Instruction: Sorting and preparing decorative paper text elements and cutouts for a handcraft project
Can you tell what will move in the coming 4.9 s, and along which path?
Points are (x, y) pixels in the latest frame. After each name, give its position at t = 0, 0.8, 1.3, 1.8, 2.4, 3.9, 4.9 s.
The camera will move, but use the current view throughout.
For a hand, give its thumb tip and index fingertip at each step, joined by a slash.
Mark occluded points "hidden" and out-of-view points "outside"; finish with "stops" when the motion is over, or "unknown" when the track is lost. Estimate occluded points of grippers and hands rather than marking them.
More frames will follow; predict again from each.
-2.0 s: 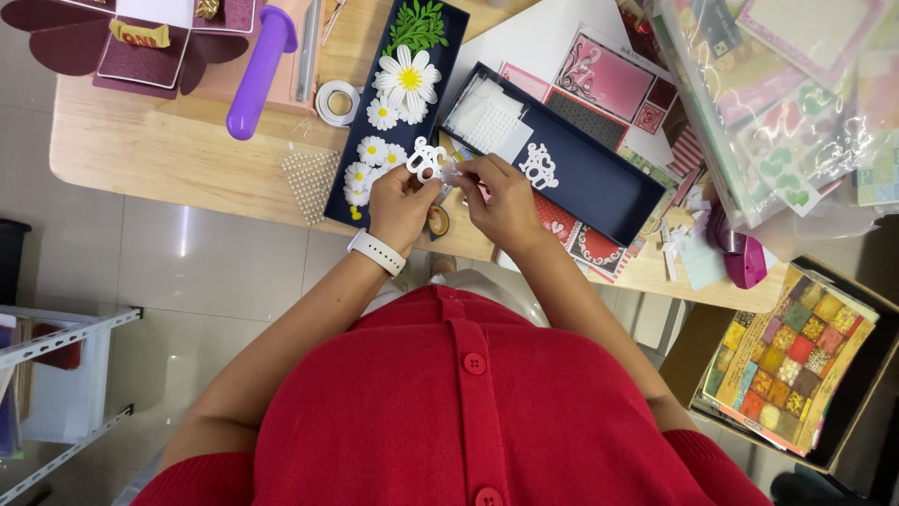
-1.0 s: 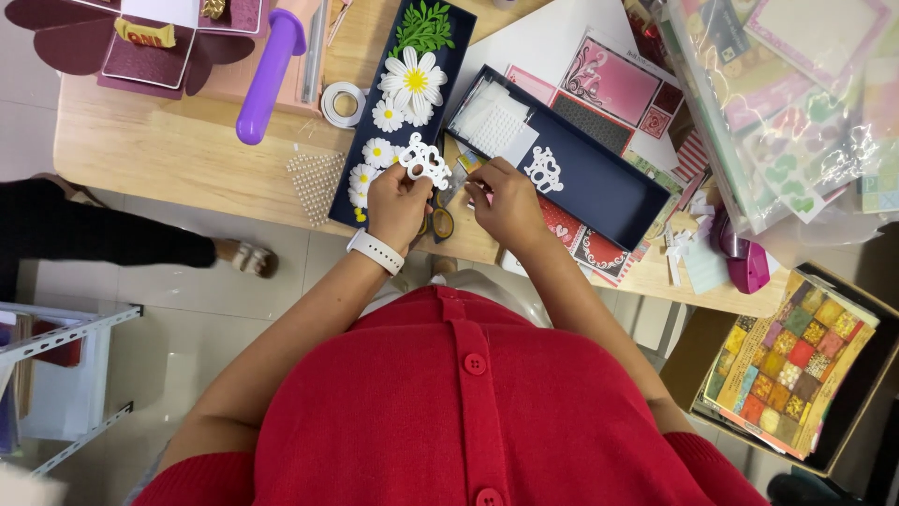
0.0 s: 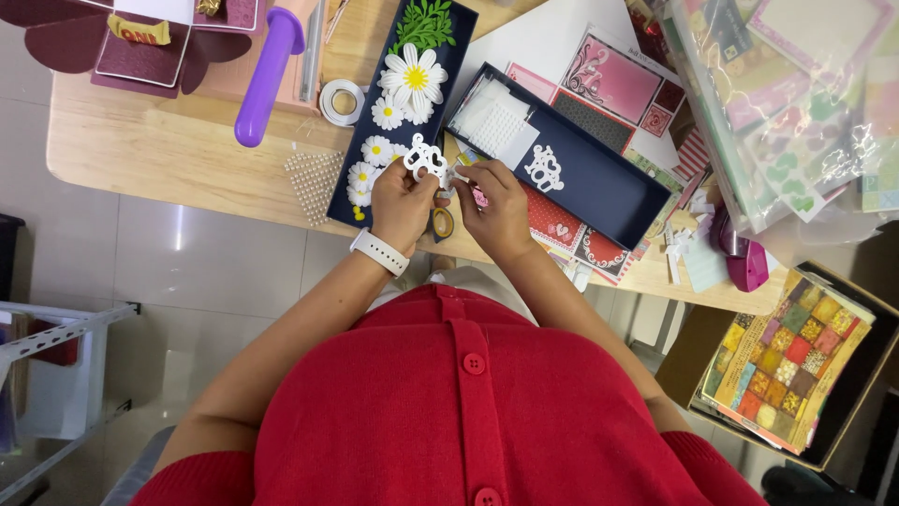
left hand: (433, 179)/(429, 179) (432, 181)/(428, 181) (432, 185)/(430, 186) (435, 186)/(432, 187) (435, 190)/(433, 191) stops

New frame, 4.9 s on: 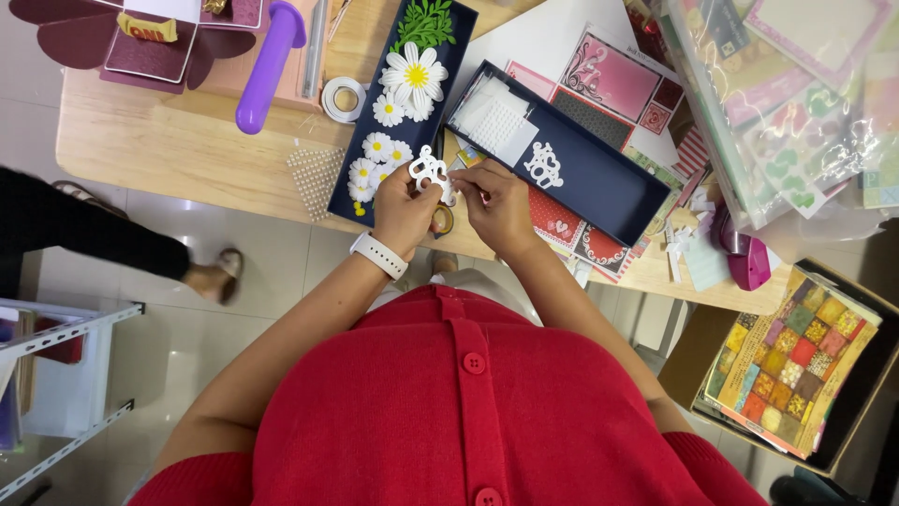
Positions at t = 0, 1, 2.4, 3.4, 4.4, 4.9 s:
red and white 'I love you' cutout: (428, 170) (426, 167) (429, 170) (427, 179) (432, 189) (431, 198)
left hand: (433, 189)/(435, 191) (428, 185)/(432, 187) (428, 190)/(426, 190) (431, 200)/(436, 200) (432, 207)/(438, 208) (432, 212)/(437, 196)
right hand: (455, 177)/(448, 173) (448, 175)/(444, 171) (467, 176)/(462, 169) (450, 186)/(445, 175) (459, 187)/(451, 185) (469, 182)/(466, 179)

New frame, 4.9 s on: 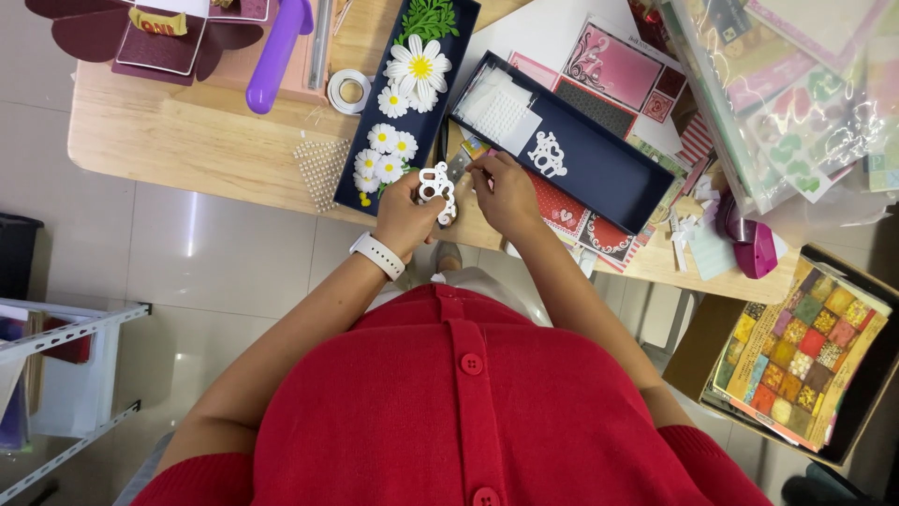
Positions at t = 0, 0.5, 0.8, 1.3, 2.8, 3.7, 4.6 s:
left hand: (437, 200)/(442, 185) (436, 202)/(443, 182) (441, 201)/(449, 183) (442, 205)/(451, 186) (449, 215)/(459, 198) (454, 210)/(464, 195) (449, 202)/(454, 183)
right hand: (473, 172)/(471, 169) (465, 172)/(458, 153) (451, 177)/(445, 168) (448, 180)/(445, 173) (459, 183)/(451, 182) (464, 180)/(457, 175) (476, 167)/(470, 164)

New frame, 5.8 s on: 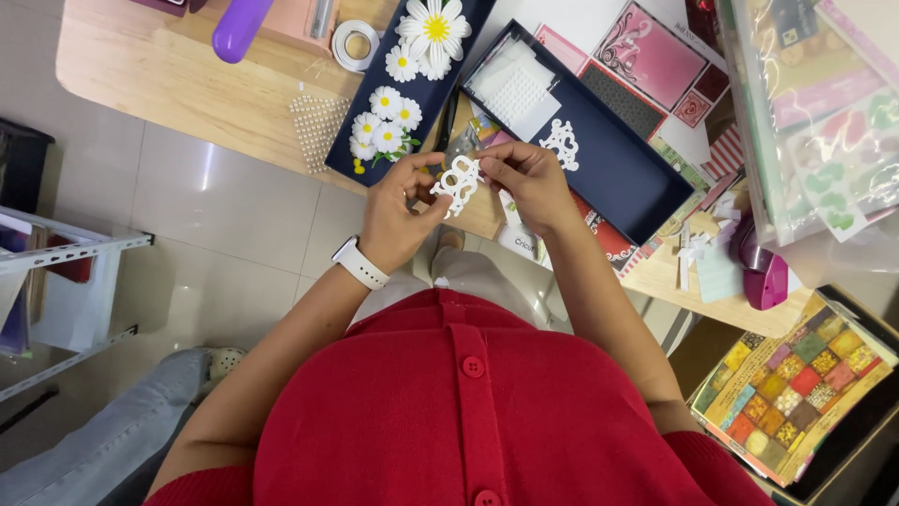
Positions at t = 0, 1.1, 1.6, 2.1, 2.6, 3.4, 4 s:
red and white 'I love you' cutout: (458, 183) (396, 167) (250, 94) (151, 40) outside outside outside
left hand: (446, 198)/(441, 159) (366, 187)/(366, 184) (168, 70)/(170, 68) (69, 4)/(79, 4) outside outside outside
right hand: (483, 164)/(477, 156) (438, 153)/(431, 151) (322, 95)/(321, 104) (215, 60)/(221, 68) outside outside outside

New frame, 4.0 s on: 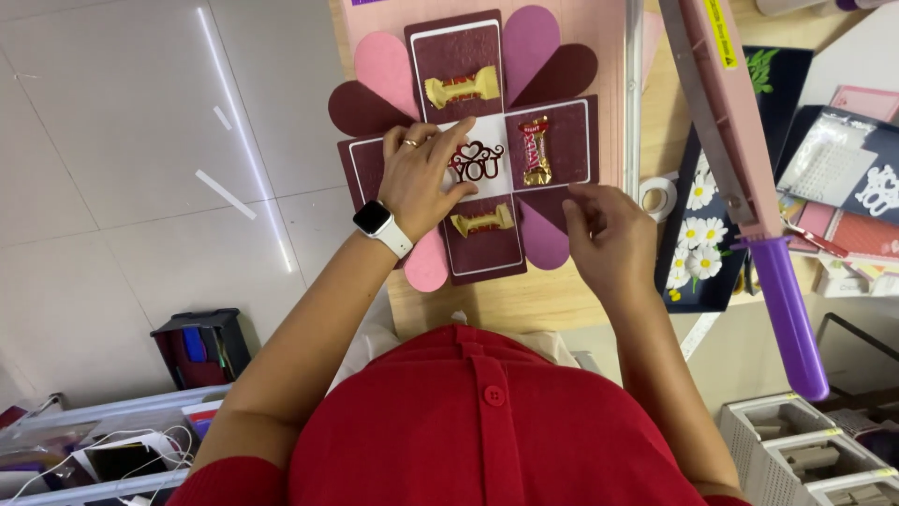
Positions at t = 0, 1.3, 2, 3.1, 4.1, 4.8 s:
left hand: (474, 190)/(473, 121) (476, 196)/(471, 122) (478, 196)/(474, 129) (475, 195)/(470, 127) (478, 176)/(470, 146) (492, 172)/(481, 134)
right hand: (570, 203)/(571, 190) (565, 196)/(559, 188) (581, 191)/(575, 182) (598, 196)/(595, 189) (627, 266)/(627, 264) (601, 373)/(603, 371)

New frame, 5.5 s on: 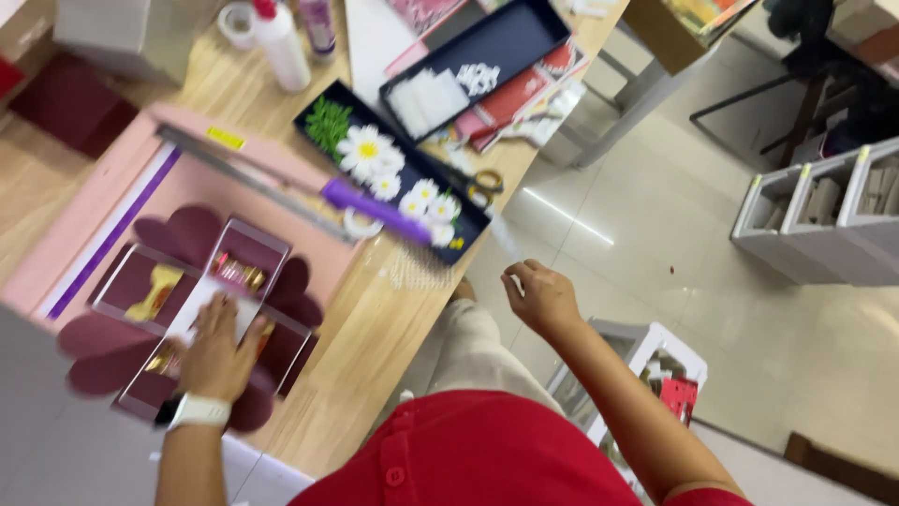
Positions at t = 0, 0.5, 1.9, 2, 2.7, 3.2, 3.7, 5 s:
white sheet of adhesive foam dots: (438, 96) (438, 96) (438, 96) (438, 96) (472, 89) (568, 3) (506, 53) (488, 62)
clear plastic packet of white sheets: (420, 98) (420, 98) (414, 116) (421, 112) (448, 93) (505, 60) (514, 53) (514, 53)
left hand: (268, 313)/(234, 301) (275, 330)/(263, 330) (415, 140)/(407, 138) (416, 135)/(408, 133) (449, 103)/(448, 111) (502, 79)/(501, 58) (417, 146)/(422, 137) (405, 176)/(408, 172)
right hand: (507, 278)/(509, 275) (499, 122)/(499, 121) (483, 116)/(482, 113) (481, 110)/(480, 109) (478, 93)/(476, 79) (571, 33)/(582, 22) (523, 66)/(526, 38) (446, 136)/(432, 128)

